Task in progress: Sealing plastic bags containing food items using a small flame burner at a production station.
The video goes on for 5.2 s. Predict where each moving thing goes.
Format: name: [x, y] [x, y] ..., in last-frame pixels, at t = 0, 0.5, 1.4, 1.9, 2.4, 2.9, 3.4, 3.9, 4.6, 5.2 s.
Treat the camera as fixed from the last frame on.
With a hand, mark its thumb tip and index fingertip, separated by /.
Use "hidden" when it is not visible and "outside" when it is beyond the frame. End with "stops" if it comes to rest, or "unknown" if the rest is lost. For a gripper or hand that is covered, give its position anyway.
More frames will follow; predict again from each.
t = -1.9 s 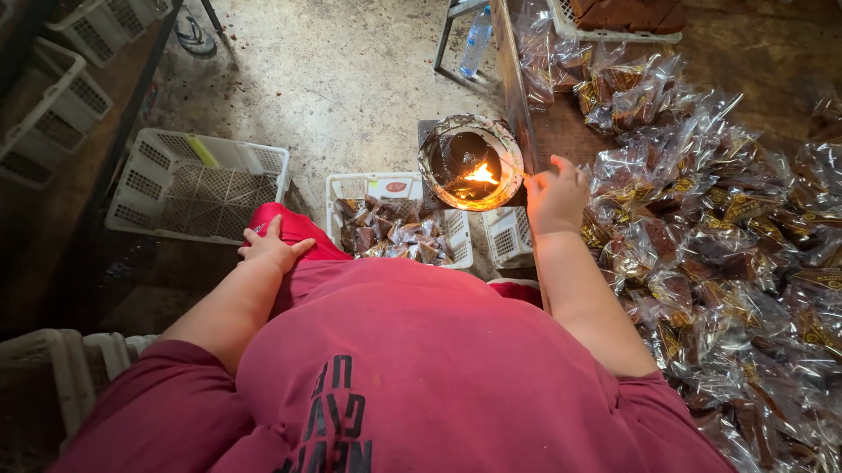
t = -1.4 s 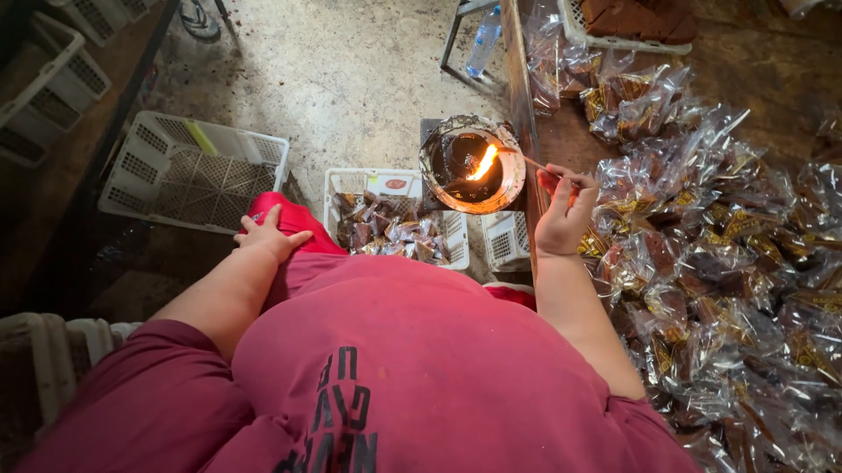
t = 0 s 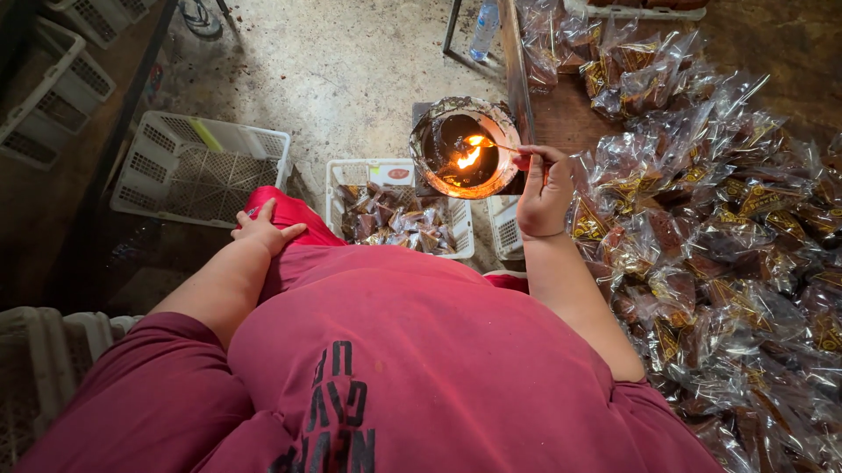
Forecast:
thin metal wick stick: [503, 147] [503, 150] [499, 151] [497, 150] [509, 152] [498, 181] stops
clear bag with brown cake slice: hidden hidden hidden hidden hidden hidden [569, 132] [441, 214] [443, 224] [455, 229]
left hand: [306, 226]/[271, 200] [306, 226]/[273, 200] [307, 226]/[273, 199] [308, 226]/[274, 200] [308, 227]/[274, 202] [308, 229]/[275, 204] [414, 182]/[412, 182] [440, 215]/[438, 195] [445, 206]/[440, 205] [462, 257]/[453, 225]
right hand: [540, 155]/[533, 152] [540, 158]/[532, 154] [543, 158]/[535, 152] [542, 159]/[534, 153] [533, 160]/[527, 152] [560, 170]/[576, 147] [545, 169]/[531, 168] [472, 213]/[475, 215] [479, 211]/[521, 168] [489, 207]/[489, 215]

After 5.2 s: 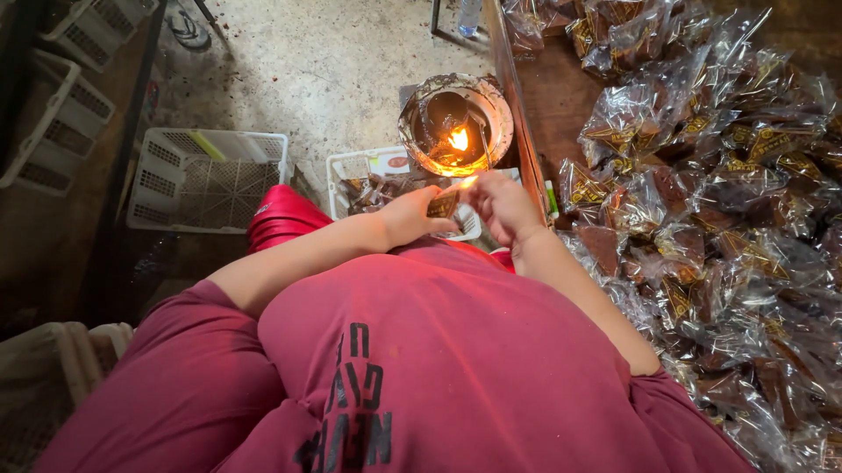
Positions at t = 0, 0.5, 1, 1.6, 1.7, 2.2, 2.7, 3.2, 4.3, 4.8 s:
clear bag with brown cake slice: [581, 188] [581, 188] [581, 188] [581, 180] [607, 149] [436, 209] [427, 199] [436, 193] [441, 211] hidden
clear bag with brown cake slice: hidden hidden hidden hidden hidden [573, 173] [573, 173] [573, 173] [573, 173] [577, 157]
left hand: [456, 232]/[445, 202] [449, 191]/[447, 199] [439, 195]/[426, 164] [412, 188]/[406, 182] [422, 188]/[422, 176] [445, 212]/[448, 192] [414, 181]/[410, 179] [452, 199]/[448, 204] [448, 192]/[448, 186] [422, 194]/[418, 186]
right hand: [477, 178]/[478, 186] [505, 161]/[502, 160] [455, 188]/[458, 193] [571, 187]/[581, 161] [590, 161]/[612, 138] [457, 199]/[470, 158] [462, 187]/[461, 189] [515, 157]/[513, 159] [465, 182]/[463, 191] [556, 174]/[586, 151]

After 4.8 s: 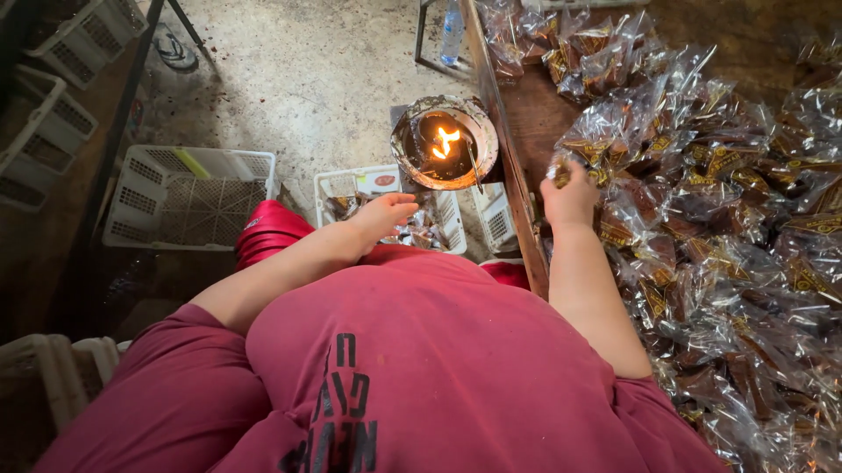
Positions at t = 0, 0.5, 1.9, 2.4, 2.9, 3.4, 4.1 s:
clear bag with brown cake slice: [560, 172] [434, 213] [437, 208] [437, 209] hidden hidden hidden
clear bag with brown cake slice: hidden hidden hidden hidden [629, 200] [619, 193] [427, 181]
left hand: [417, 206]/[411, 199] [436, 215]/[435, 199] [449, 201]/[448, 208] [443, 213]/[436, 184] [411, 205]/[396, 190] [420, 213]/[420, 201] [439, 202]/[434, 175]
right hand: [541, 188]/[568, 168] [450, 215]/[481, 167] [473, 188]/[467, 182] [443, 216]/[451, 222] [613, 211]/[646, 192] [655, 189]/[671, 198] [455, 196]/[458, 204]

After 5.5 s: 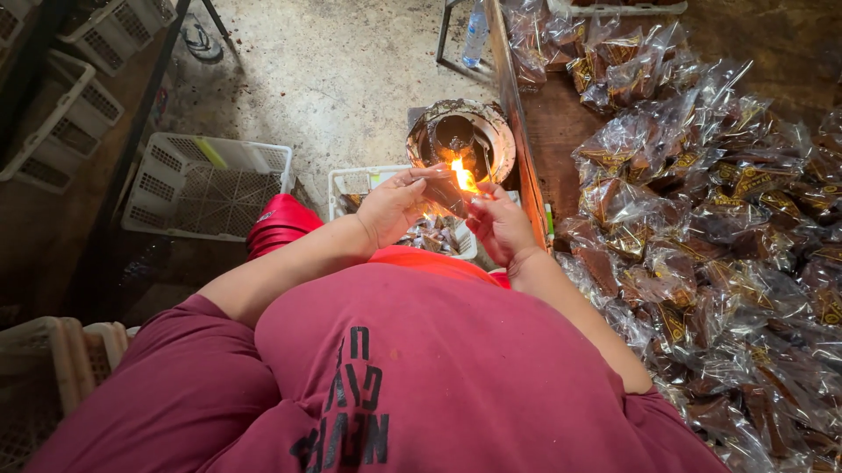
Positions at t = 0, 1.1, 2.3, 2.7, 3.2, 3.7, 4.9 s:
clear bag with brown cake slice: [445, 194] [419, 202] [450, 219] [435, 207] [437, 205] [452, 214] hidden
left hand: [427, 182]/[440, 171] [400, 171]/[420, 163] [438, 202]/[435, 202] [426, 192]/[426, 175] [450, 191]/[446, 206] [452, 214]/[452, 200] [366, 190]/[366, 187]
right hand: [475, 202]/[481, 186] [468, 210]/[467, 196] [465, 208]/[514, 159] [469, 196]/[471, 205] [507, 181]/[507, 182] [482, 189]/[480, 194] [543, 212]/[560, 188]

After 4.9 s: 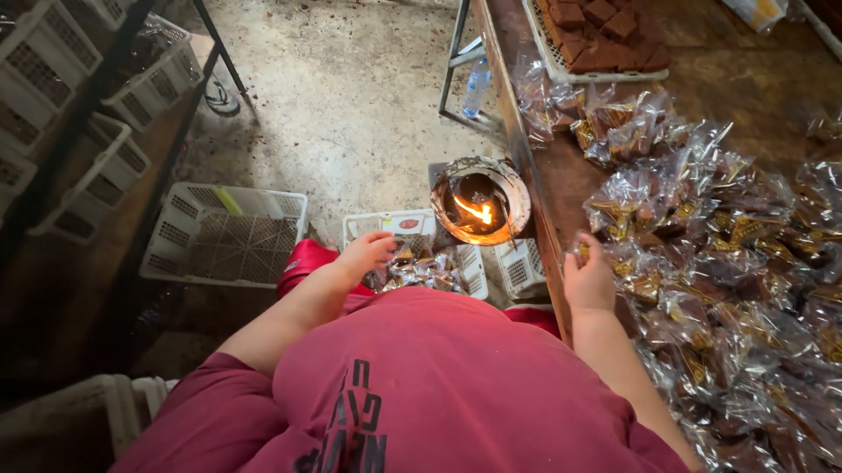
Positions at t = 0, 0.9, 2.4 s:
clear bag with brown cake slice: [583, 251] [581, 250] [462, 249]
left hand: [393, 239]/[391, 235] [371, 269]/[374, 269] [470, 244]/[471, 230]
right hand: [564, 259]/[578, 237] [570, 253]/[588, 233] [493, 260]/[476, 242]

